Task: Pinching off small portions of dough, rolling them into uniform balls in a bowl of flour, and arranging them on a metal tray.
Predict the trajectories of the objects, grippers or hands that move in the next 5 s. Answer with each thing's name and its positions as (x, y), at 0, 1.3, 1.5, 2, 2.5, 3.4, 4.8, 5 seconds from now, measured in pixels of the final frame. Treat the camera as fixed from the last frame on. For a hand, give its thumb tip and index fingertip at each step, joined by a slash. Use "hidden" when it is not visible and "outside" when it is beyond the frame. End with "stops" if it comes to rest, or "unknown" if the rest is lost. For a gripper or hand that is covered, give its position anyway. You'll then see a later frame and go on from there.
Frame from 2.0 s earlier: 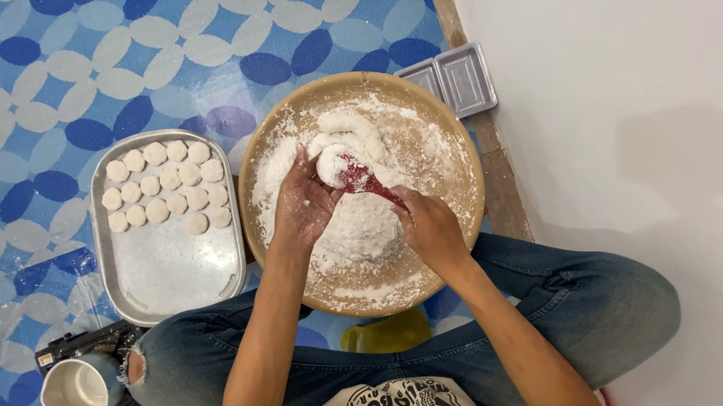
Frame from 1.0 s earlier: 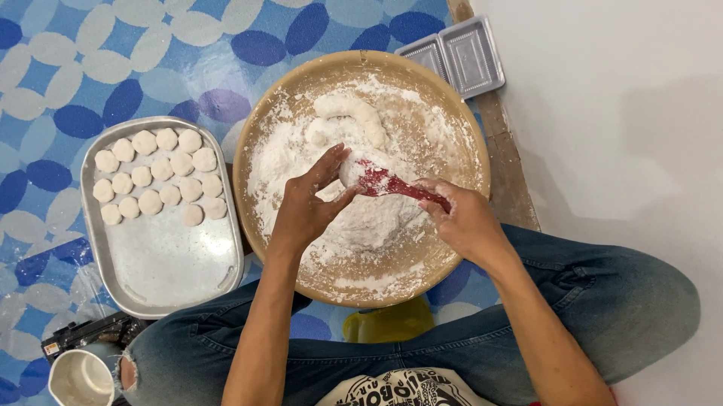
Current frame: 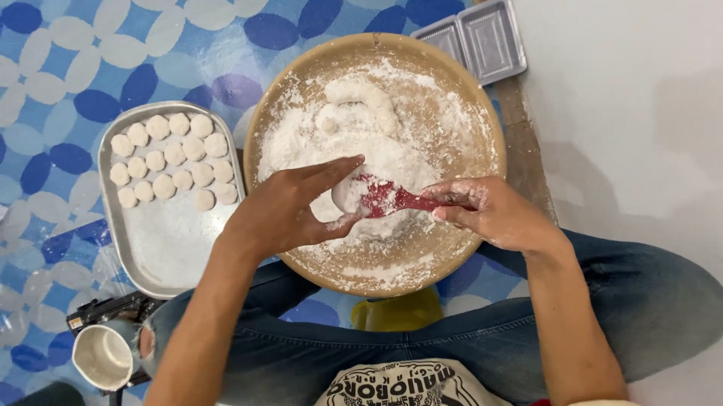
red plastic spoon: (398, 200) (407, 213) (405, 212) (397, 200) (401, 186) (379, 191) (367, 231) (361, 230)
left hand: (351, 215)/(357, 164) (352, 228)/(357, 201) (352, 227)/(356, 202) (352, 212)/(345, 171) (353, 190)/(342, 166) (348, 159)/(341, 122) (356, 210)/(363, 172) (357, 204)/(363, 167)
right hand: (442, 212)/(426, 194) (450, 227)/(433, 217) (450, 227)/(432, 216) (436, 222)/(421, 209) (440, 216)/(432, 200) (397, 227)/(398, 193) (377, 193)/(377, 179) (381, 188)/(376, 175)

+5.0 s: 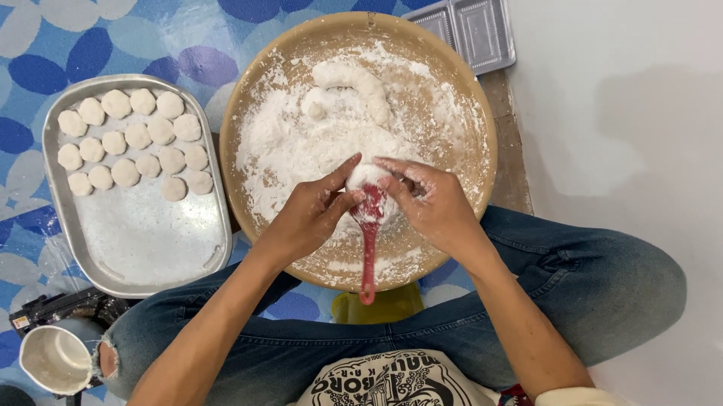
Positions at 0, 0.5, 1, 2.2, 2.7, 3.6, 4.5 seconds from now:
red plastic spoon: (369, 228) (366, 214) (379, 214) (405, 114) (457, 137) (456, 130) (456, 130)
small dough ball: (316, 107) (316, 107) (316, 107) (316, 107) (316, 107) (323, 106) (349, 184)
left hand: (354, 199)/(359, 159) (365, 168)/(376, 149) (388, 192)/(380, 142) (401, 81)/(375, 68) (440, 107)/(416, 81) (327, 121)/(319, 96) (350, 177)/(366, 162)
right hand: (381, 182)/(374, 168) (381, 167)/(377, 142) (388, 195)/(382, 175) (519, 154)/(512, 144) (538, 141)/(536, 111) (409, 169)/(424, 140) (353, 196)/(409, 99)

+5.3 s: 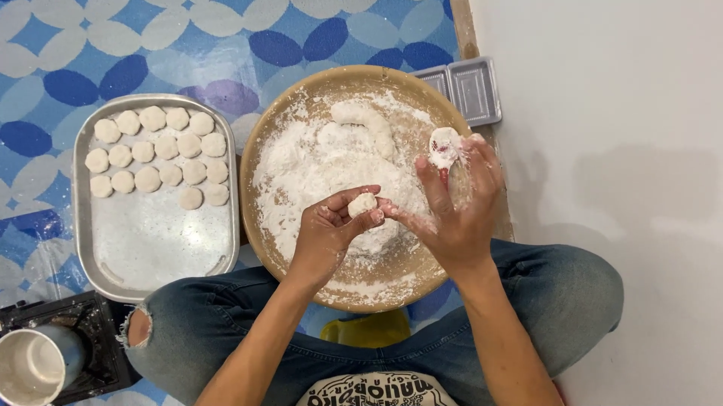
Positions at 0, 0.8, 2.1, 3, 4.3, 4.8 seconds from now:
small dough ball: (363, 205) (402, 215) (356, 256) (352, 258) (354, 239) (338, 225)
left hand: (380, 217)/(373, 190) (322, 258)/(375, 179) (299, 202)/(344, 156) (304, 187)/(372, 165) (330, 208)/(386, 192) (294, 188)/(363, 165)
right hand: (382, 206)/(416, 161) (399, 230)/(398, 201) (374, 240)/(336, 160) (363, 263)/(314, 180) (351, 215)/(355, 138) (345, 273)/(327, 255)

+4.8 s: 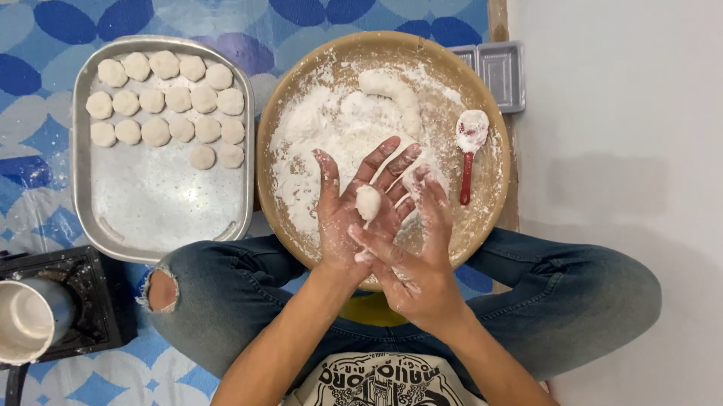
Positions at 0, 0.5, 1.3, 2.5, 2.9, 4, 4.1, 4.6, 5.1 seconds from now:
small dough ball: (367, 203) (374, 210) (367, 208) (400, 219) (412, 200) hidden hidden hidden (300, 196)
left hand: (319, 159)/(395, 142) (321, 166)/(399, 148) (289, 188)/(377, 132) (341, 172)/(416, 150) (424, 213)/(418, 176) (306, 129)/(315, 122) (332, 171)/(332, 131) (329, 205)/(334, 184) (304, 203)/(299, 178)
right hand: (365, 255)/(352, 235) (370, 282)/(360, 243) (376, 258)/(399, 209) (403, 237)/(402, 208) (417, 217)/(433, 189) (362, 185)/(358, 167) (372, 193)/(365, 161) (346, 213)/(343, 174) (532, 182)/(533, 152)

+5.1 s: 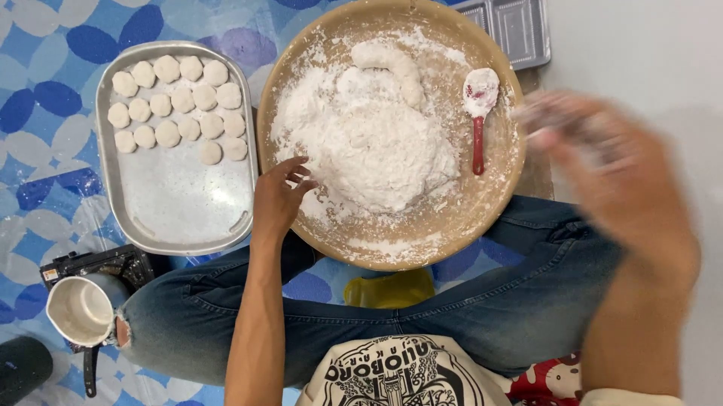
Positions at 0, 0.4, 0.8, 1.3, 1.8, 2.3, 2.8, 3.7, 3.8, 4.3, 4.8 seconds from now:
left hand: (314, 187)/(307, 163) (317, 200)/(299, 156) (300, 173)/(297, 145) (294, 163)/(297, 133) (297, 167)/(285, 135) (304, 175)/(297, 129) (300, 187)/(304, 136) (314, 182)/(304, 164) (306, 167)/(300, 161) (303, 165)/(299, 161) (336, 212)/(309, 181)
right hand: (544, 145)/(543, 108) (622, 142)/(642, 107) (617, 156)/(638, 123) (610, 157)/(628, 125) (602, 154)/(619, 125) (604, 164)/(615, 134) (608, 166)/(618, 134) (583, 153)/(591, 125) (583, 156)/(587, 129) (581, 157)/(581, 126) (589, 157)/(586, 133)

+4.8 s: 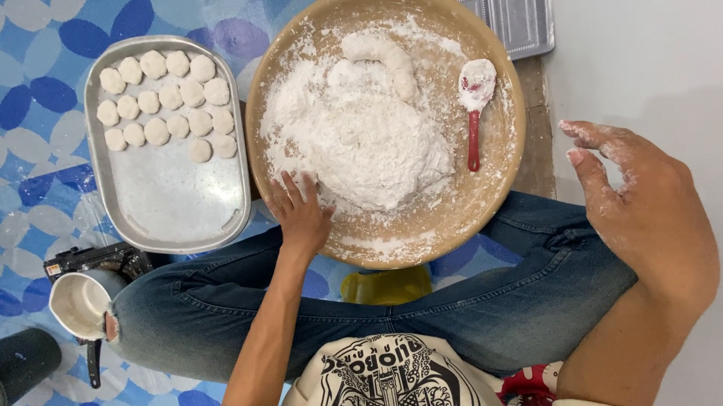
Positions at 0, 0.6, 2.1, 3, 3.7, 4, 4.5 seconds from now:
small dough ball: hidden hidden (362, 194) (367, 190) (360, 190) (368, 195) (343, 211)
left hand: (331, 206)/(303, 175) (293, 195)/(285, 145) (353, 188)/(358, 143) (358, 193)/(380, 169) (360, 195)/(373, 172) (360, 187)/(377, 171) (330, 168)/(367, 153)
right hand: (581, 154)/(579, 127) (597, 163)/(573, 124) (361, 216)/(365, 150) (374, 200)/(375, 169) (376, 209)/(360, 178) (370, 220)/(364, 161) (377, 202)/(379, 143)

